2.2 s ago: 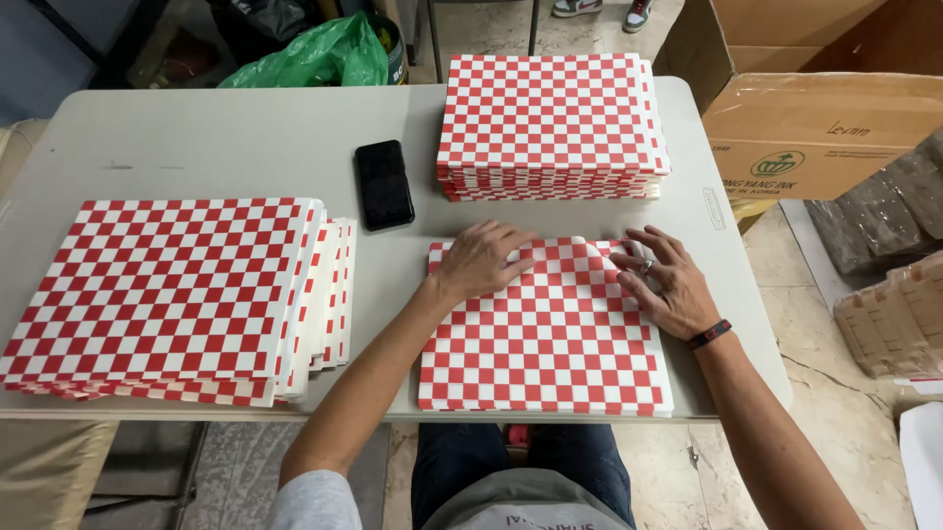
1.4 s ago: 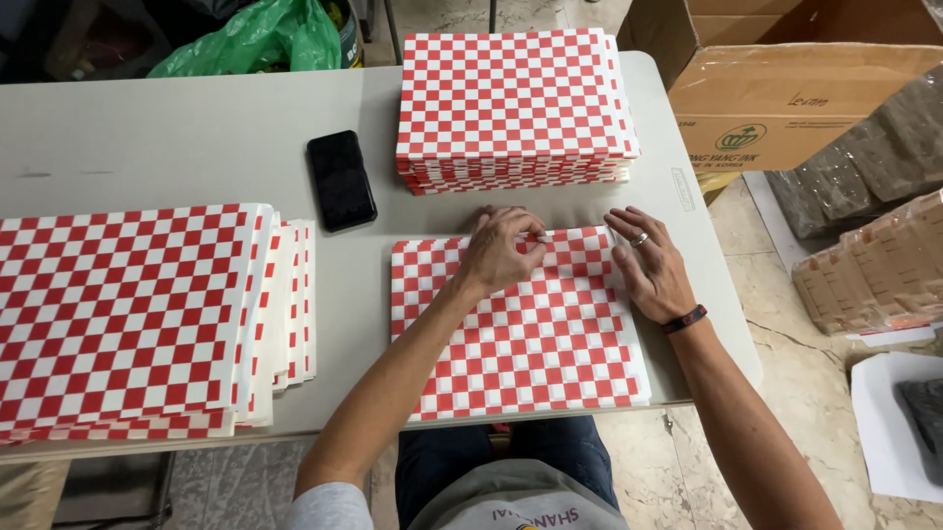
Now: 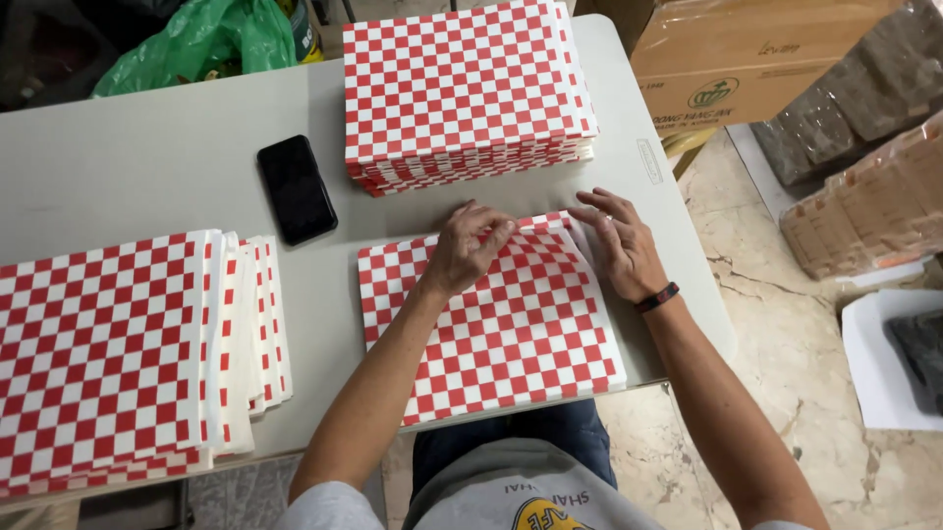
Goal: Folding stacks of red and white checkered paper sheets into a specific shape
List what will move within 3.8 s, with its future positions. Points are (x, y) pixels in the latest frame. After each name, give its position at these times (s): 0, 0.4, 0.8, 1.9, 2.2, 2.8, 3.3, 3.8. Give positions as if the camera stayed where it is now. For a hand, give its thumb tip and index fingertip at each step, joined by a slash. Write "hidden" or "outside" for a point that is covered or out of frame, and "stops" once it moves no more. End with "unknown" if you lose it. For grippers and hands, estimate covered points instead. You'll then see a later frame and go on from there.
left hand: (512, 227)/(515, 233) (506, 220)/(504, 253) (522, 245)/(510, 244) (513, 220)/(503, 255) (520, 240)/(503, 251) (522, 242)/(512, 234) (519, 243)/(513, 238) (515, 243)/(522, 236)
right hand: (605, 218)/(571, 210) (594, 225)/(564, 223) (598, 224)/(563, 211) (596, 220)/(567, 221) (580, 229)/(555, 229) (579, 235)/(576, 235) (581, 236)/(582, 246) (588, 222)/(588, 248)

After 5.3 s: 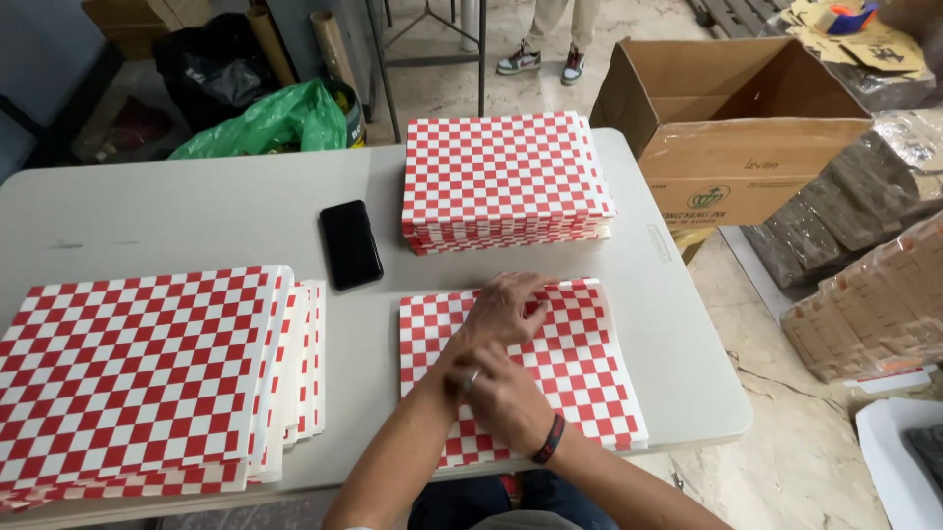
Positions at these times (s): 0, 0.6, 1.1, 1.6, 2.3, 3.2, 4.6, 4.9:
left hand: (547, 307)/(559, 280) (544, 310)/(558, 290) (539, 278)/(538, 304) (545, 284)/(546, 295) (547, 283)/(538, 297) (548, 290)/(532, 308) (555, 288)/(537, 305) (543, 289)/(531, 298)
right hand: (463, 379)/(445, 371) (447, 448)/(421, 443) (609, 295)/(597, 286) (608, 305)/(586, 291) (631, 290)/(606, 267) (615, 297)/(584, 287) (609, 300)/(588, 286) (622, 292)/(599, 264)

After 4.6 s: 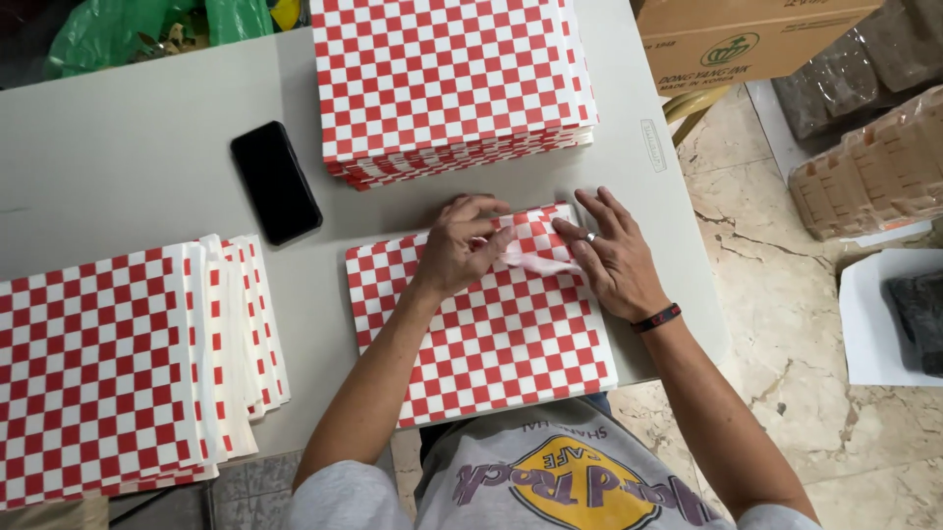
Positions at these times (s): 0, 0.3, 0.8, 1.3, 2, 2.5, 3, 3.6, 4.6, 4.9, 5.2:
left hand: (514, 233)/(497, 251) (502, 231)/(490, 239) (492, 232)/(494, 253) (506, 237)/(496, 247) (512, 251)/(506, 235) (510, 235)/(489, 252) (496, 222)/(483, 252) (504, 230)/(495, 234) (509, 230)/(489, 248) (509, 238)/(490, 243) (504, 226)/(487, 252)
right hand: (578, 243)/(557, 222) (593, 237)/(569, 197) (577, 245)/(557, 219) (575, 245)/(554, 222) (600, 235)/(569, 206) (579, 245)/(549, 223) (585, 238)/(559, 215) (595, 237)/(564, 210) (580, 241)/(553, 221) (593, 237)/(563, 207) (586, 239)/(560, 218)

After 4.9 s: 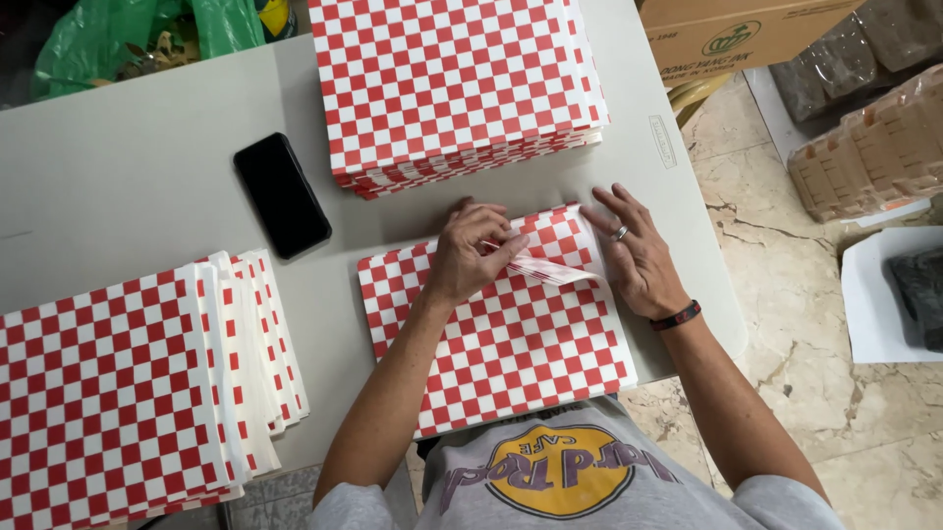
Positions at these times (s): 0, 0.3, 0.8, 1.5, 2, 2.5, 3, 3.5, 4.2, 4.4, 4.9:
left hand: (526, 243)/(507, 249) (522, 232)/(505, 259) (525, 237)/(510, 227) (524, 241)/(509, 230) (526, 241)/(505, 255) (526, 235)/(503, 256) (530, 242)/(512, 222) (529, 240)/(507, 253) (513, 232)/(509, 254) (531, 246)/(513, 258) (531, 275)/(551, 242)
right hand: (614, 241)/(581, 210) (607, 242)/(577, 220) (615, 241)/(584, 208) (617, 240)/(587, 206) (599, 249)/(568, 222) (602, 243)/(576, 218) (612, 240)/(586, 204) (592, 248)/(565, 222) (609, 241)/(581, 217) (623, 276)/(591, 233) (591, 271)/(580, 255)

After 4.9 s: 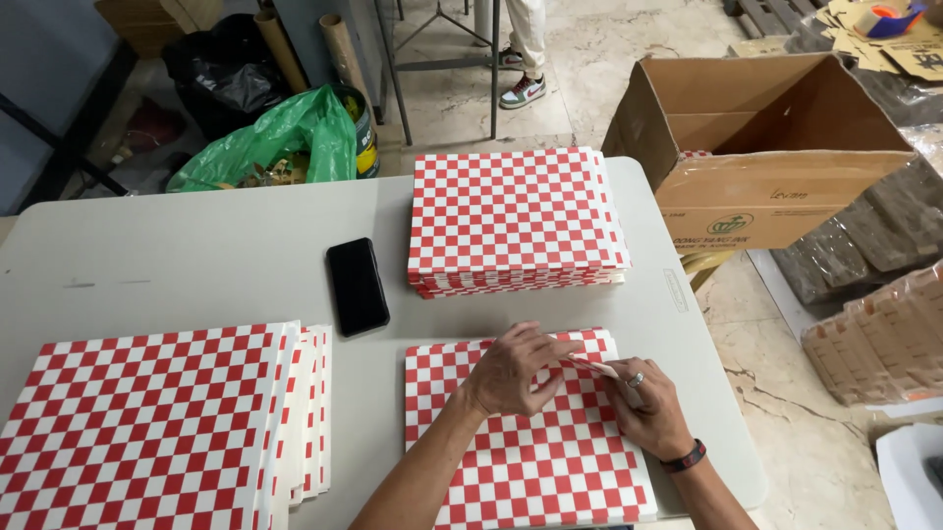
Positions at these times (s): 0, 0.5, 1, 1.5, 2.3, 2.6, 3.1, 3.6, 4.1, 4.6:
left hand: (560, 376)/(580, 348) (550, 359)/(548, 362) (558, 372)/(559, 374) (559, 357)/(548, 362) (558, 359)/(551, 359) (560, 358)/(553, 358) (558, 354)/(547, 353) (558, 357)/(552, 356) (558, 357)/(556, 353) (555, 355)/(557, 349)
right hand: (612, 384)/(604, 366) (628, 353)/(604, 329) (611, 357)/(598, 331) (616, 357)/(599, 333) (624, 357)/(602, 330) (619, 359)/(600, 337) (617, 353)/(596, 335) (619, 355)/(602, 330) (620, 362)/(603, 327) (631, 350)/(604, 325)

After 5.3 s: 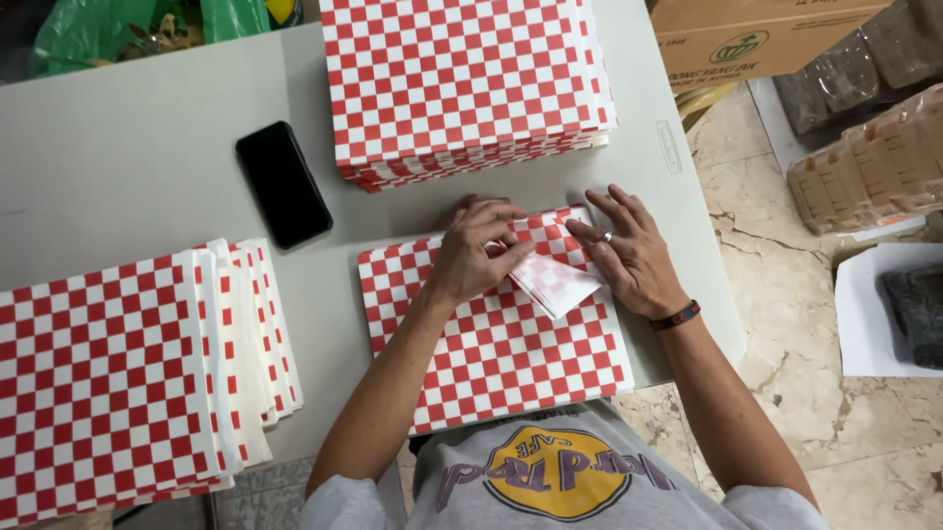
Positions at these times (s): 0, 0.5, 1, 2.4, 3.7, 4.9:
right hand: (596, 243)/(571, 221) (608, 237)/(579, 219) (612, 241)/(582, 209) (603, 242)/(578, 208) (595, 283)/(564, 230) (603, 240)/(574, 225)

